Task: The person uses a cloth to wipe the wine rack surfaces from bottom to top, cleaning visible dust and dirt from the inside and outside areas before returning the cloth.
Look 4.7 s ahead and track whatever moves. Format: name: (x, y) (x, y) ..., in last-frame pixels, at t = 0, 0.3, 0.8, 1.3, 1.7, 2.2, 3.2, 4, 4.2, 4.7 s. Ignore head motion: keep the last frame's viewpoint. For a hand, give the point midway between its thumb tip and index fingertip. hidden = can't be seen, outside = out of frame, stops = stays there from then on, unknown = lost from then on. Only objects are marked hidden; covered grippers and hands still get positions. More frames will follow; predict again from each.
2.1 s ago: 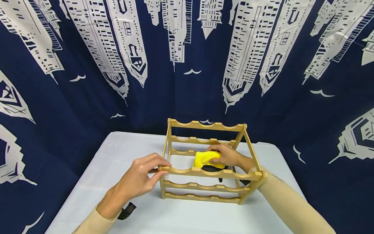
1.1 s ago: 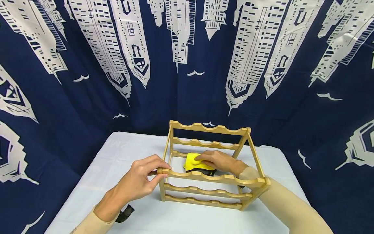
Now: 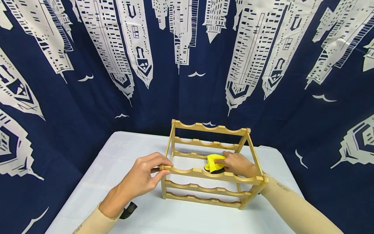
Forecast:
yellow and black cloth: (216, 164) (210, 162) (200, 150) (211, 149) (225, 150) (214, 147) (208, 134) (226, 146) (231, 149) (239, 162)
right hand: (222, 165) (216, 161) (207, 150) (220, 150) (231, 152) (222, 150) (215, 135) (235, 147) (239, 150) (251, 161)

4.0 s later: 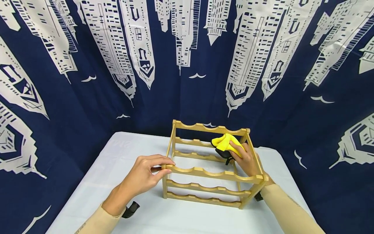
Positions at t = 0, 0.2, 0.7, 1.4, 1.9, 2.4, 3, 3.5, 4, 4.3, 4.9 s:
wooden wine rack: (210, 164) (210, 164) (210, 164) (210, 164) (208, 164) (202, 164) (190, 160) (185, 158) (184, 161) stops
yellow and black cloth: (227, 146) (232, 149) (239, 163) (259, 167) (266, 177) (266, 182) (254, 184) (240, 189) (217, 194) (209, 192) (204, 209)
left hand: (177, 169) (178, 169) (177, 167) (245, 182) (259, 178) (248, 180) (222, 176) (206, 172) stops
right hand: (235, 147) (239, 150) (250, 161) (269, 171) (272, 174) (271, 176) (263, 173) (247, 179) (230, 182) (221, 186) (211, 204)

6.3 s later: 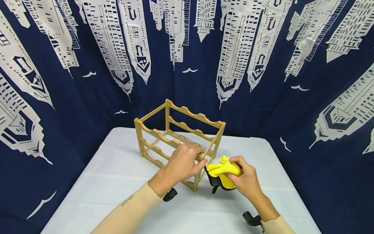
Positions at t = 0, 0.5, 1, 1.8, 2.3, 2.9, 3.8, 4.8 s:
wooden wine rack: (179, 144) (182, 145) (184, 145) (191, 143) stops
yellow and black cloth: (222, 174) (230, 176) (228, 178) (193, 185) (172, 171) (171, 187) (187, 191) (194, 193)
left hand: (209, 158) (199, 163) (178, 163) (172, 153) stops
right hand: (230, 168) (239, 170) (236, 173) (199, 184) (178, 165) (172, 180) (193, 182) (200, 189)

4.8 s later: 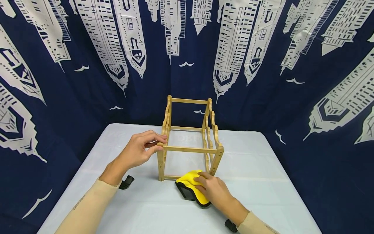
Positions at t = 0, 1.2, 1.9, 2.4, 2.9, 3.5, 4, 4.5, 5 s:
yellow and black cloth: (193, 188) (175, 181) (172, 165) (164, 155) (183, 156) (208, 159) (217, 160) (219, 180) (237, 176)
right hand: (199, 183) (181, 176) (182, 169) (171, 153) (192, 153) (218, 156) (229, 159) (229, 174) (241, 167)

